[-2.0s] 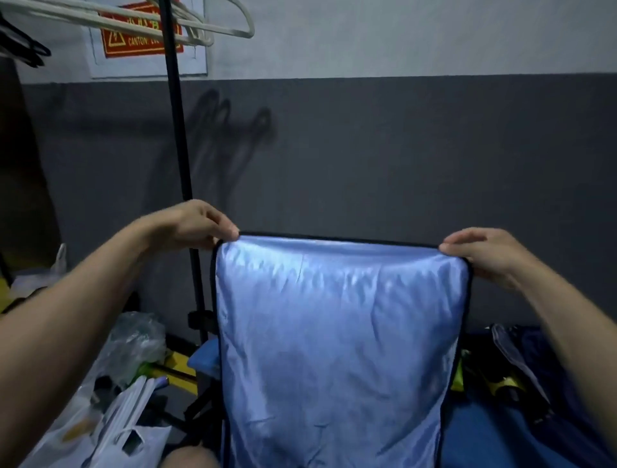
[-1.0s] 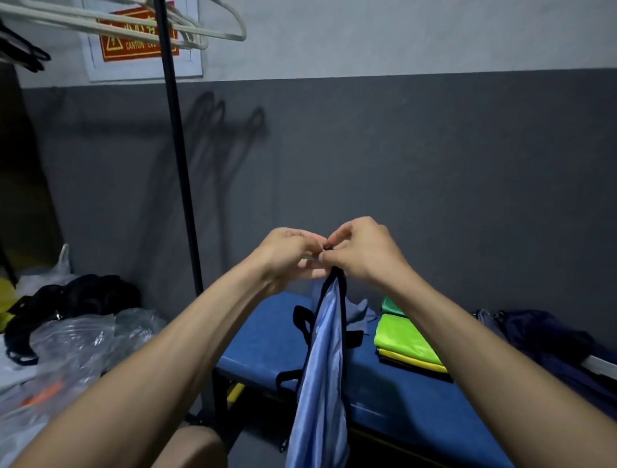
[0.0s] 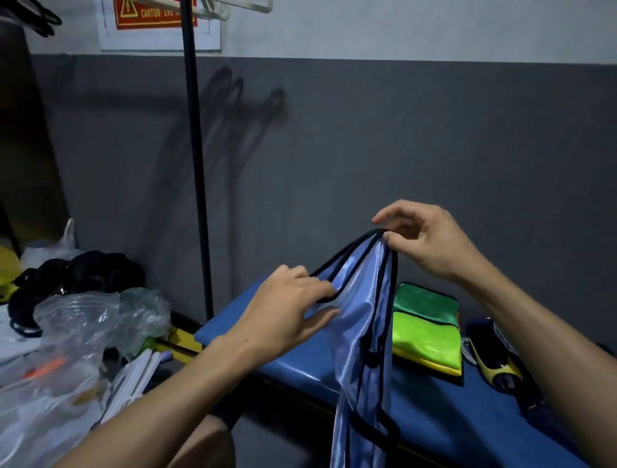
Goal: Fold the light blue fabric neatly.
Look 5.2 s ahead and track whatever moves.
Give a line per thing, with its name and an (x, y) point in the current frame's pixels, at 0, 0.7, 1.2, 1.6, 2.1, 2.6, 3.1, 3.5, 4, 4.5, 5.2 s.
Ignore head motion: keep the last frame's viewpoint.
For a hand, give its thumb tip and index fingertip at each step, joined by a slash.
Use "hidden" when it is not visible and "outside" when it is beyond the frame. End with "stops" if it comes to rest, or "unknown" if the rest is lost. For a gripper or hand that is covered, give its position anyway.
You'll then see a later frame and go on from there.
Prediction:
light blue satin vest with black trim: (364, 362) (351, 363) (320, 368) (328, 371) (323, 349) (316, 349) (470, 345) (520, 296) (335, 349) (311, 353) (332, 337)
left hand: (340, 307)/(327, 301) (324, 279)/(320, 272) (305, 255)/(307, 250) (301, 261)/(284, 255) (309, 216)/(293, 218) (350, 201)/(323, 201) (522, 159)/(463, 193) (417, 158)/(404, 191) (273, 267)/(266, 284) (264, 293)/(261, 289) (396, 392)/(404, 369)
right hand: (385, 238)/(377, 227) (389, 248)/(383, 237) (380, 266)/(377, 254) (381, 267)/(365, 254) (386, 238)/(375, 224) (406, 243)/(395, 245) (585, 206)/(565, 202) (467, 169)/(452, 166) (313, 274)/(307, 276) (275, 286)/(273, 272) (456, 365)/(452, 365)

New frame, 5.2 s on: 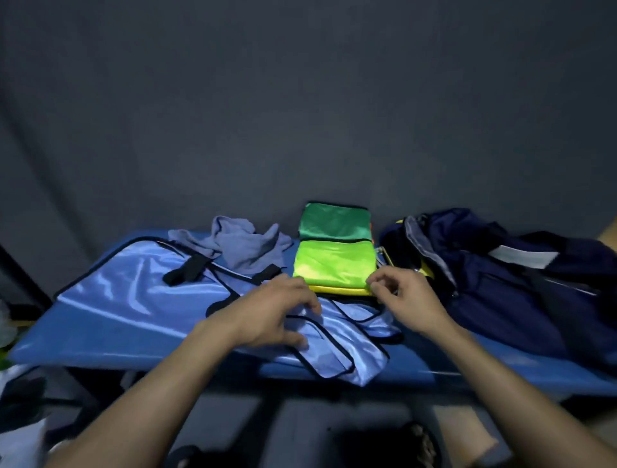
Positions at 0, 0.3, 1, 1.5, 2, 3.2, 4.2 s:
light blue satin vest with black trim: (217, 304) (238, 314) (244, 308) (253, 305) (252, 307) (254, 313) (246, 317)
left hand: (311, 346)/(318, 314) (348, 386)/(336, 352) (371, 301)/(361, 298) (383, 269)/(378, 260) (387, 266)/(383, 260) (390, 260)/(385, 263) (295, 344)/(289, 343)
right hand: (374, 287)/(370, 289) (373, 324)/(381, 311) (381, 283)/(381, 294) (390, 261)/(384, 274) (383, 283)/(386, 267) (396, 299)/(403, 292) (390, 308)/(404, 312)

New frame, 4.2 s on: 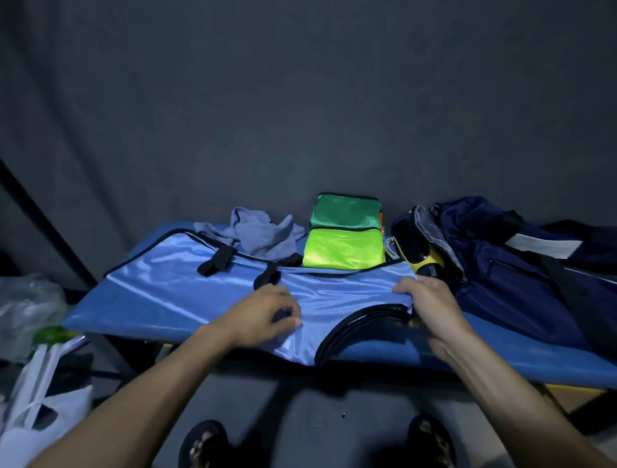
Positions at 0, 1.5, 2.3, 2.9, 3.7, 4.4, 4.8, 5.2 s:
light blue satin vest with black trim: (255, 294) (264, 302) (261, 297) (262, 308) (236, 296) (202, 295) (204, 293) (205, 288)
left hand: (301, 322)/(296, 321) (233, 236)/(232, 252) (275, 267)/(275, 266) (304, 295)/(311, 285) (291, 297)/(296, 281) (167, 209)/(180, 235) (182, 241)/(165, 253) (172, 229)/(156, 243)
right hand: (391, 290)/(404, 293) (381, 271)/(401, 287) (380, 261)/(396, 286) (399, 318)/(403, 332) (320, 244)/(334, 278) (169, 222)/(168, 232) (201, 244)/(191, 242) (240, 274)/(244, 279)

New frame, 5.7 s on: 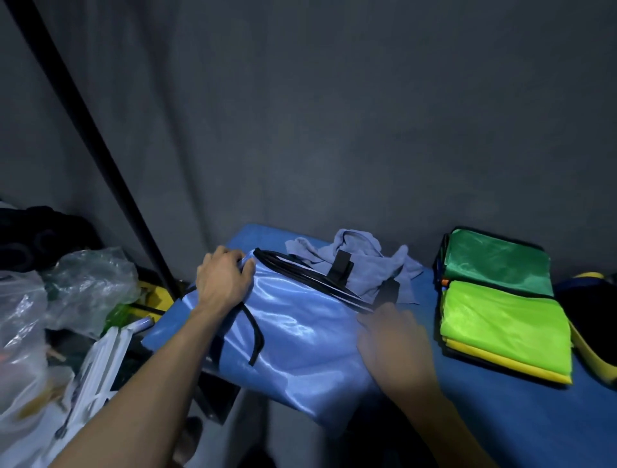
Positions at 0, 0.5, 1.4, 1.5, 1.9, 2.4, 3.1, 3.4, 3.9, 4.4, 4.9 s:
light blue satin vest with black trim: (294, 333) (297, 348) (297, 343) (293, 347) (282, 342) (298, 353) (300, 349) (301, 343) (267, 322) (259, 318) (265, 316)
left hand: (249, 258)/(238, 275) (250, 280)/(225, 296) (275, 258)/(266, 258) (337, 301)/(329, 294) (330, 347)/(324, 296) (334, 342)/(322, 298) (333, 337)/(330, 294) (337, 334)/(332, 293) (226, 266)/(243, 289) (225, 298)/(218, 312) (233, 301)/(236, 294)
right hand: (364, 332)/(364, 328) (359, 314)/(362, 301) (352, 295)/(365, 287) (361, 307)/(381, 290) (354, 329)/(374, 315) (381, 298)/(392, 327) (354, 348)/(360, 345) (365, 359)/(364, 337) (243, 283)/(242, 284) (237, 394)/(257, 368) (279, 381)/(271, 369)

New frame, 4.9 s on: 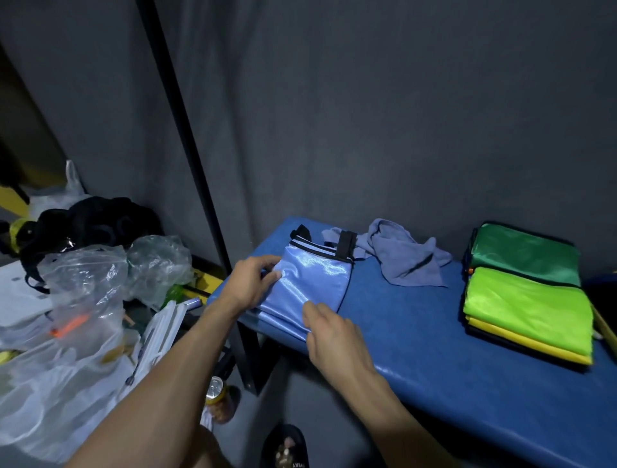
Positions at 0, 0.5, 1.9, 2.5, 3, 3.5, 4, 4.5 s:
light blue satin vest with black trim: (307, 285) (306, 288) (342, 303) (344, 307) (343, 310) (348, 310) stops
left hand: (281, 272)/(283, 267) (280, 297)/(280, 291) (311, 265)/(315, 269) (314, 261)/(316, 268) (300, 312)/(291, 336) (305, 334)/(321, 337) (309, 327)/(313, 337) (307, 340)/(301, 344)
right hand: (317, 337)/(311, 324) (308, 352)/(309, 337) (377, 324)/(381, 302) (382, 345)/(389, 341) (378, 335)/(379, 328) (377, 331)/(375, 320) (378, 333)/(377, 330) (378, 337)/(376, 331)

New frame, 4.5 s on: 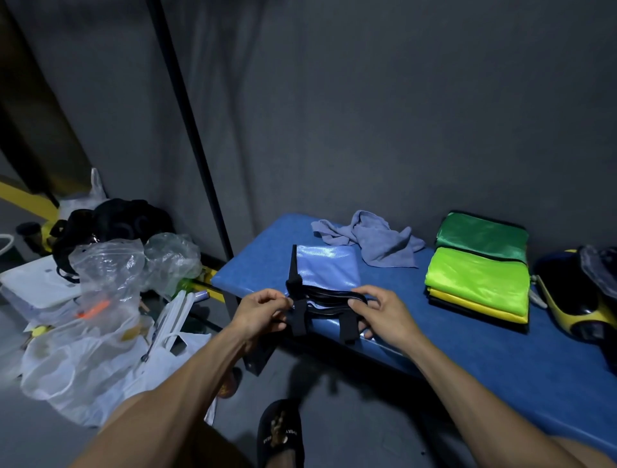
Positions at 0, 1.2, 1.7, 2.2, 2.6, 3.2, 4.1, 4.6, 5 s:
left hand: (291, 306)/(285, 307) (286, 324)/(280, 321) (286, 353)/(296, 322) (288, 319)/(300, 309) (295, 305)/(299, 304) (301, 290)/(300, 287) (297, 280)/(279, 300) (292, 263)/(280, 285) (295, 263)/(286, 266)
right hand: (349, 302)/(348, 298) (342, 341)/(340, 299) (339, 352)/(333, 330) (339, 327)/(339, 323) (345, 307)/(350, 315) (342, 297)/(340, 290) (348, 295)/(347, 295) (346, 259)/(347, 273) (346, 260)/(350, 273)

